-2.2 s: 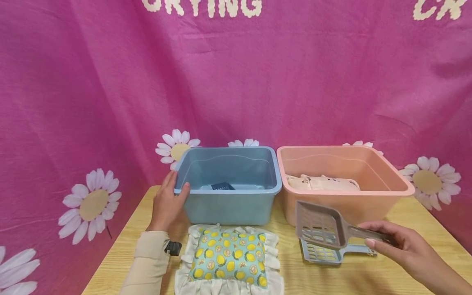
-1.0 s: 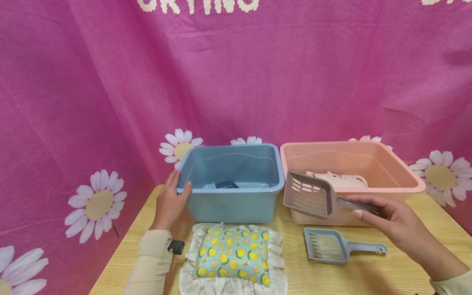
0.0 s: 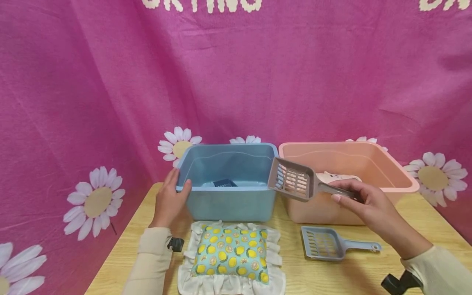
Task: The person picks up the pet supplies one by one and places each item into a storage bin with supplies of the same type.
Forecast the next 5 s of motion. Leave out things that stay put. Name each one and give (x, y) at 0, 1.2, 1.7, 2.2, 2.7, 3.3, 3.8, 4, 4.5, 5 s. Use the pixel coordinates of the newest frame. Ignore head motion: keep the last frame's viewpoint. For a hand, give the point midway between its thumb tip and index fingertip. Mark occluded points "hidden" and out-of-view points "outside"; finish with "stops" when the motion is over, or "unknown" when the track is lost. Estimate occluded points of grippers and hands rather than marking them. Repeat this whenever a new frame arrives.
gray-brown litter scoop: (304, 183) (289, 171) (276, 166) (268, 163) (263, 162) (250, 165) (241, 166) (238, 166) (236, 169) (234, 172)
right hand: (331, 190) (315, 177) (302, 172) (292, 168) (287, 167) (272, 166) (264, 167) (261, 167) (258, 167) (255, 169)

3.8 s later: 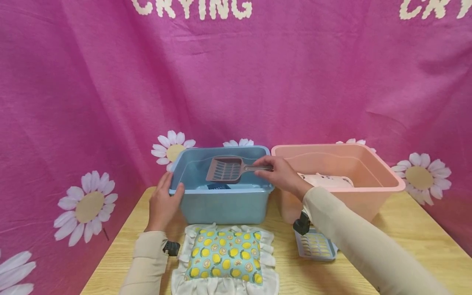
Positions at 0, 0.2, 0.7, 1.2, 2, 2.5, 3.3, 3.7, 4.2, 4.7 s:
gray-brown litter scoop: (235, 169) (232, 169) (229, 171) (227, 175) (219, 187) stops
right hand: (256, 169) (253, 169) (251, 169) (248, 171) (247, 172) (250, 170) (274, 171) (288, 176) (304, 190) (320, 199)

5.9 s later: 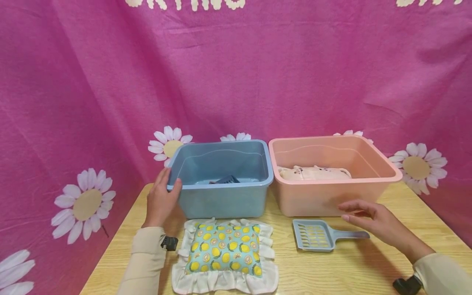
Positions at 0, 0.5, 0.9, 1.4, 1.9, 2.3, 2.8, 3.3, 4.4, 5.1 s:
right hand: (341, 208) (345, 215) (345, 220) (344, 226) (341, 227) (340, 229) (339, 230) (340, 231) (341, 232) (336, 229)

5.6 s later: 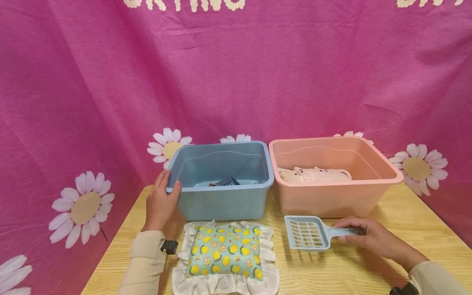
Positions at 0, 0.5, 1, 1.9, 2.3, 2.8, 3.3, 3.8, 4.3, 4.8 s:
light blue litter scoop: (319, 233) (315, 229) (314, 226) (304, 219) (299, 206) (291, 194) (290, 180) (285, 167) (274, 151) (260, 149)
right hand: (335, 228) (335, 225) (334, 223) (327, 217) (322, 205) (316, 194) (316, 186) (311, 174) (297, 158) (283, 155)

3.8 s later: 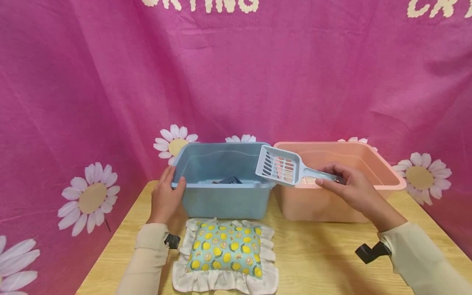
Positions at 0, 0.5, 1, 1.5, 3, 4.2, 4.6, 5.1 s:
light blue litter scoop: (291, 168) (281, 152) (266, 149) (255, 150) (231, 162) (219, 181) stops
right hand: (316, 176) (303, 159) (289, 156) (277, 155) (254, 163) stops

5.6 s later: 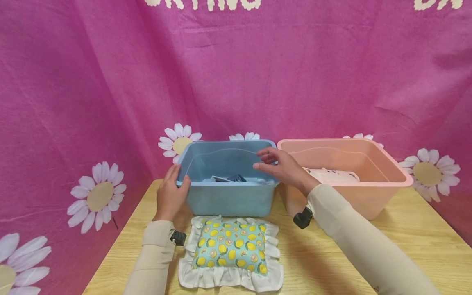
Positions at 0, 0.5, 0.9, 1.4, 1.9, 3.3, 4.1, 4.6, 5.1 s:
right hand: (258, 161) (260, 165) (256, 177) (250, 198) (246, 214) (239, 229) (236, 231) (235, 237) (236, 243)

